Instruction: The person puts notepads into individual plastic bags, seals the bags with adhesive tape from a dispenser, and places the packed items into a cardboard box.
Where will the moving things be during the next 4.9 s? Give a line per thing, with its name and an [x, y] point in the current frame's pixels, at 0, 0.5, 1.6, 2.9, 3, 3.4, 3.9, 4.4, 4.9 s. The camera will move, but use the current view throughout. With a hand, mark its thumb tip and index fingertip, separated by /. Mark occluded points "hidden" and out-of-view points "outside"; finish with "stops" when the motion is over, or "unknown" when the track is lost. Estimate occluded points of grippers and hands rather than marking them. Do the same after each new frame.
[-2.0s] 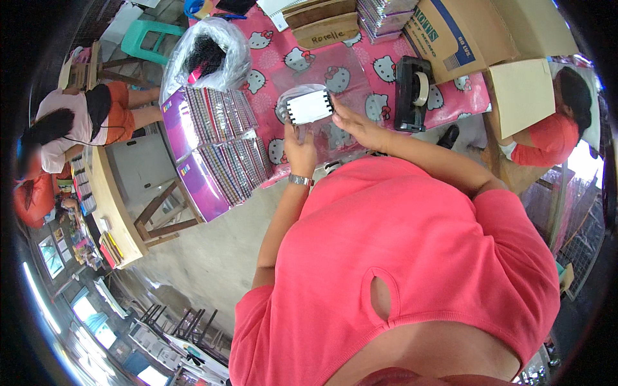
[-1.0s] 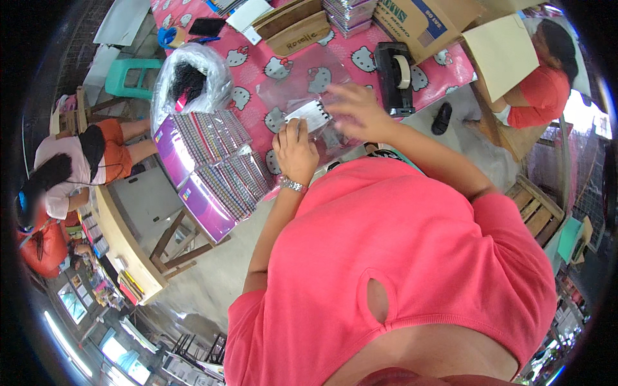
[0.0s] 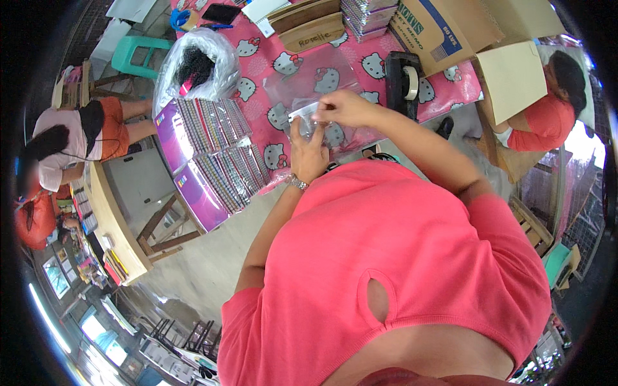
bundle of purple spiral notepads in a clear plastic bag: [308, 117] [309, 120] [309, 118] [311, 119] [311, 120] [310, 120] [310, 129] [316, 130] [316, 131]
left hand: [320, 146]/[323, 118] [317, 142]/[322, 119] [306, 127]/[298, 125] [305, 122]/[298, 111] [304, 124]/[297, 112] [291, 130]/[282, 119] [309, 150]/[297, 134] [318, 145]/[289, 114] [310, 163]/[300, 137]
right hand: [317, 116]/[324, 117] [309, 107]/[313, 92] [364, 97]/[363, 83] [306, 116]/[310, 99] [309, 115]/[313, 98] [300, 101]/[309, 95] [334, 133]/[305, 98] [330, 120]/[323, 102] [344, 137]/[327, 135]

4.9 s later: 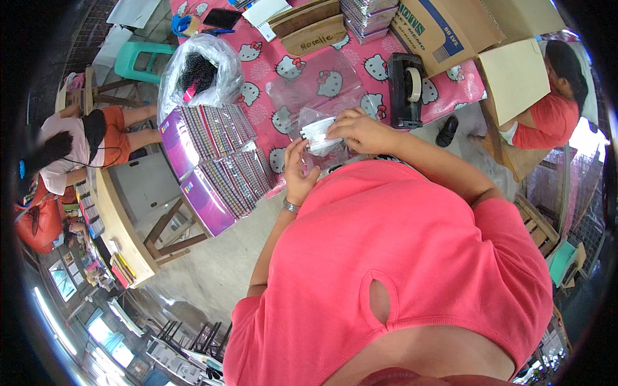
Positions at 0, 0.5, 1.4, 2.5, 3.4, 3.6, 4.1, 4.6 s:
left hand: [315, 166]/[304, 140] [319, 161]/[321, 136] [327, 162]/[341, 139] [321, 148]/[321, 135] [324, 147]/[317, 134] [320, 139]/[311, 136] [320, 136]/[311, 133] [318, 136]/[308, 122]
right hand: [349, 140]/[332, 138] [365, 133]/[349, 118] [370, 132]/[369, 136] [322, 109]/[323, 94] [332, 143]/[316, 116] [326, 135]/[316, 109] [414, 121]/[414, 120] [385, 144]/[386, 145]

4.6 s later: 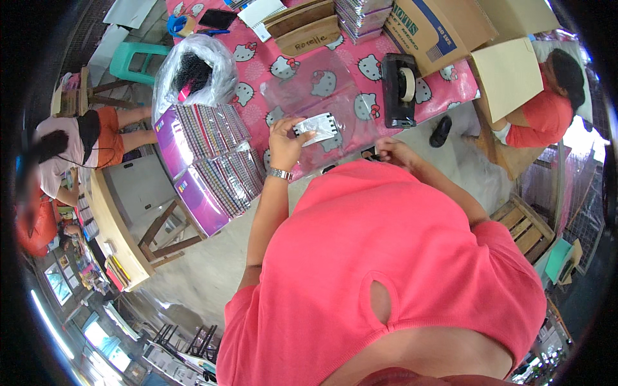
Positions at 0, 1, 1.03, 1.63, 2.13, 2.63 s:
bundle of purple spiral notepads in a clear plastic bag: [315, 129] [318, 129] [318, 130] [538, 27] [450, 23] [428, 21]
left hand: [313, 135]/[302, 121] [320, 148]/[312, 120] [320, 148]/[312, 120] [310, 128]/[298, 104] [312, 136]/[309, 121] [302, 145]/[298, 133]
right hand: [379, 144]/[380, 145] [335, 124]/[328, 111] [334, 129]/[327, 113] unknown

